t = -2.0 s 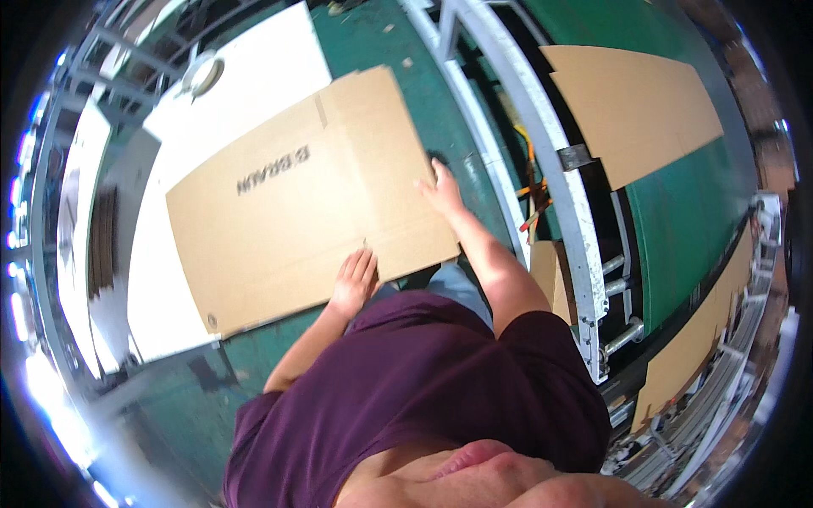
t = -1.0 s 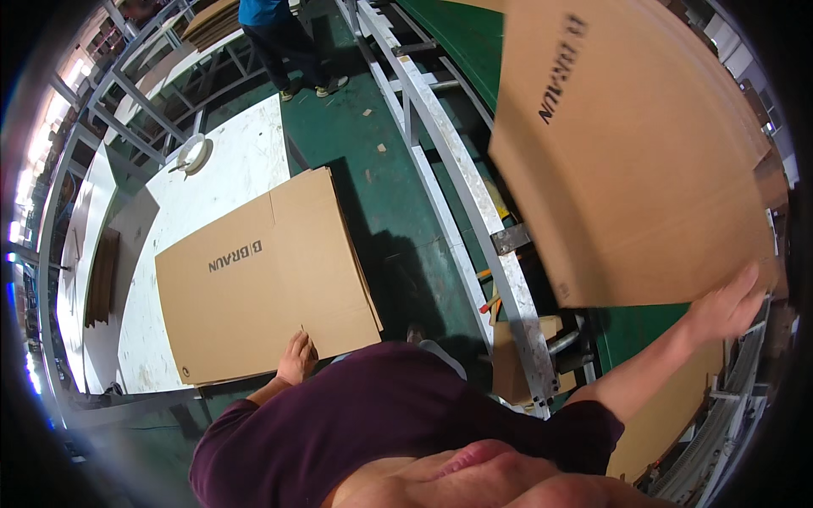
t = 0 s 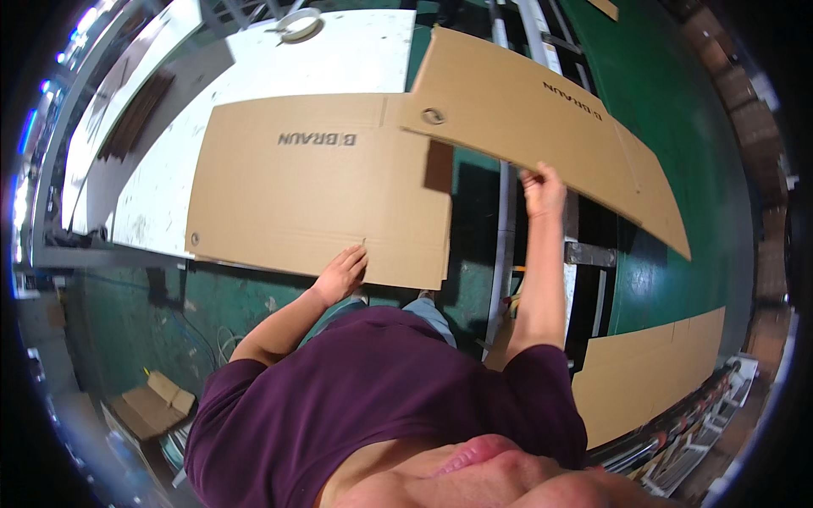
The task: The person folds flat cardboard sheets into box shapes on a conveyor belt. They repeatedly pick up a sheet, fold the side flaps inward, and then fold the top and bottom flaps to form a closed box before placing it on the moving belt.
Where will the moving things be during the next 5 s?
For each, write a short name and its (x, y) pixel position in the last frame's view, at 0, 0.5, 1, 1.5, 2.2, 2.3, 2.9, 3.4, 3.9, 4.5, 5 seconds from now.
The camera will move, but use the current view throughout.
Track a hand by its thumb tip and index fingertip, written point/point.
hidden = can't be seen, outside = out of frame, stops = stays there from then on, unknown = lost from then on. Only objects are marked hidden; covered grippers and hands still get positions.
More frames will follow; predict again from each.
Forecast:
brown B|BRAUN cardboard sheet: (553, 133) (339, 196) (334, 193) (352, 193) (325, 194) (328, 197) (340, 221) (346, 222) (337, 209) (333, 195) (352, 185)
left hand: (360, 278)/(367, 258) (363, 283)/(371, 267) (315, 295)/(315, 287) (375, 273)/(377, 258) (242, 204)/(228, 198) (211, 194)/(199, 199) (184, 166)/(185, 181) (192, 165)/(186, 185) (320, 232)/(320, 210) (379, 293)/(387, 278) (375, 293)/(383, 283)
right hand: (538, 164)/(540, 158) (333, 261)/(324, 258) (335, 290)/(334, 298) (529, 206)/(540, 193) (425, 175)/(450, 159) (429, 166)/(461, 152) (446, 186)/(469, 182) (442, 185)/(467, 181) (446, 182)/(471, 180) (450, 188)/(478, 180) (583, 305)/(603, 301)

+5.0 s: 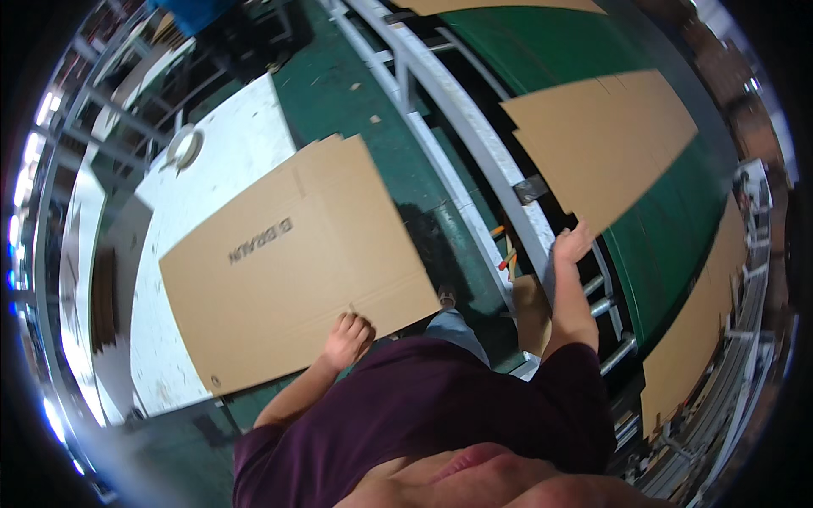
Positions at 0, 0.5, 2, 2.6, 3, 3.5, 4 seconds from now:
brown B|BRAUN cardboard sheet: (603, 140) (582, 89) (365, 176) (306, 279) (317, 277) (331, 262) (292, 276)
left hand: (371, 340)/(371, 328) (353, 344)/(354, 330) (369, 340)/(365, 325) (362, 357)/(362, 352) (344, 365)/(340, 357) (379, 337)/(379, 326) (380, 333)/(376, 325)
right hand: (564, 231)/(580, 216) (555, 150)/(552, 141) (364, 250)/(351, 243) (328, 333)/(328, 332) (356, 341)/(359, 356) (497, 198)/(502, 183) (353, 254)/(354, 241)

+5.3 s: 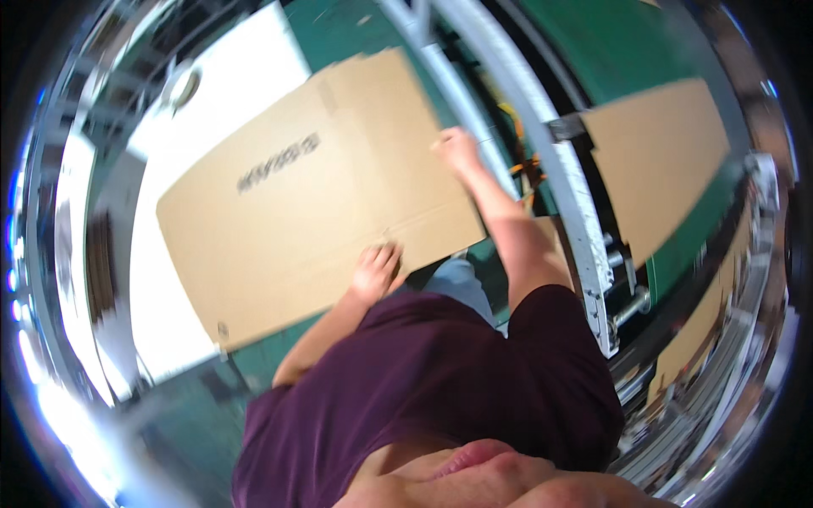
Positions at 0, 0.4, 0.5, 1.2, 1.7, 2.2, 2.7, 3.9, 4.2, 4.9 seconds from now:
brown B|BRAUN cardboard sheet: (654, 159) (654, 159) (651, 98) (709, 127) (598, 115) (469, 128) (327, 211) (310, 229) (302, 226) (317, 214)
left hand: (405, 276)/(400, 246) (392, 281)/(385, 252) (384, 284)/(378, 254) (373, 271)/(372, 250) (385, 279)/(380, 250) (402, 271)/(397, 250) (410, 299)/(409, 272) (409, 273)/(407, 264) (410, 270)/(406, 265) (413, 279)/(393, 242)
right hand: (439, 146)/(445, 138) (626, 193)/(632, 180) (617, 180)/(620, 165) (755, 159)/(755, 168) (632, 152)/(630, 148) (442, 210)/(440, 188) (309, 298)/(306, 313) (402, 186)/(398, 174) (384, 203)/(381, 184) (360, 181)/(367, 173)

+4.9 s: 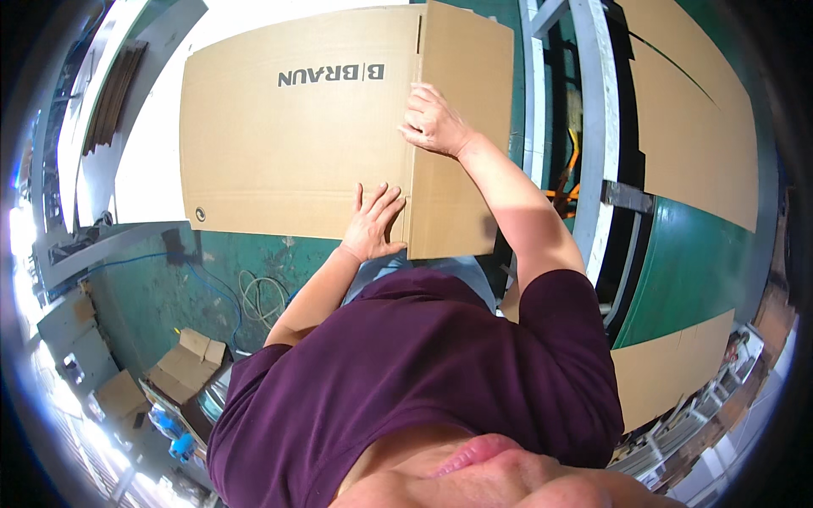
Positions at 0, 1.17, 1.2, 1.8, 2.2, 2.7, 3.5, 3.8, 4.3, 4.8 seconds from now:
brown B|BRAUN cardboard sheet: (346, 137) (348, 135) (347, 133) (346, 138) (349, 122) (331, 124) (344, 108) stops
brown B|BRAUN cardboard sheet: (667, 368) (667, 368) (667, 368) (667, 368) (667, 368) (692, 54) (756, 147) (684, 191) (625, 207) (682, 177)
left hand: (403, 244)/(403, 199) (404, 240)/(403, 198) (404, 239)/(403, 197) (410, 234)/(417, 207) (409, 229)/(413, 208) (369, 255)/(374, 238) (401, 223)/(407, 201) (406, 223)/(414, 198) (399, 221)/(404, 197) (414, 214)/(416, 195)
right hand: (404, 126)/(416, 122) (404, 193)/(411, 187) (404, 191)/(411, 185) (454, 177)/(458, 159) (488, 180)/(496, 164) (634, 64)/(640, 54) unknown

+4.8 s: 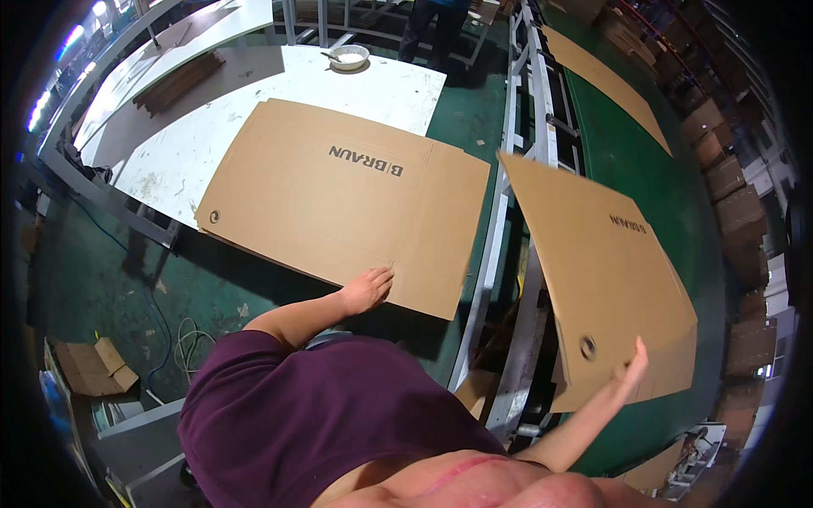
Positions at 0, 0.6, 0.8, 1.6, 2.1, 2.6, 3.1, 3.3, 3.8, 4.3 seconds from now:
brown B|BRAUN cardboard sheet: (603, 273) (353, 207) (360, 215) (390, 220) (354, 203) (351, 207) (354, 221) (353, 221) (339, 244) (348, 222)
left hand: (385, 295)/(391, 279) (402, 302)/(412, 288) (386, 311)/(399, 297) (378, 304)/(390, 288) (384, 299)/(390, 288) (383, 303)/(393, 283) (345, 295)/(357, 263) (337, 276)/(344, 246) (210, 164)/(209, 174) (238, 161)/(227, 164)
right hand: (637, 338)/(630, 328) (375, 289)/(378, 279) (343, 277)/(340, 274) (527, 288)/(541, 282) (411, 242)/(418, 235) (428, 255)/(464, 235) (440, 255)/(471, 249) stops

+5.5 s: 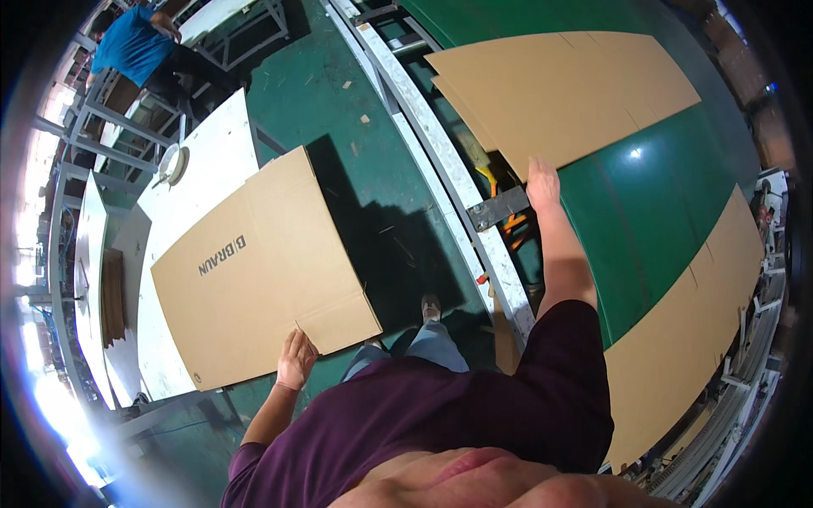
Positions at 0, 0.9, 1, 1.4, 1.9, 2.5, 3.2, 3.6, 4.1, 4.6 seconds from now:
brown B|BRAUN cardboard sheet: (260, 273) (260, 273) (260, 273) (260, 273) (260, 273) (199, 364) stops
brown B|BRAUN cardboard sheet: (559, 95) (415, 99) (411, 99) (451, 57) (252, 289) (292, 290) stops
left hand: (311, 355)/(306, 336) (321, 361)/(311, 340) (321, 360)/(312, 340) (328, 348)/(319, 329) (335, 340)/(324, 321) (325, 346)/(318, 324) (324, 346)/(313, 334) (326, 345)/(313, 331) (313, 346)/(305, 337) (312, 352)/(307, 340)
right hand: (532, 174)/(531, 157) (471, 137)/(475, 146) (466, 128)/(472, 126) (540, 43)/(541, 43) (276, 316)/(283, 296) (332, 340)/(327, 328) (335, 343)/(332, 336) (332, 344)/(319, 334) (334, 341)/(324, 330) (330, 345)/(320, 340)

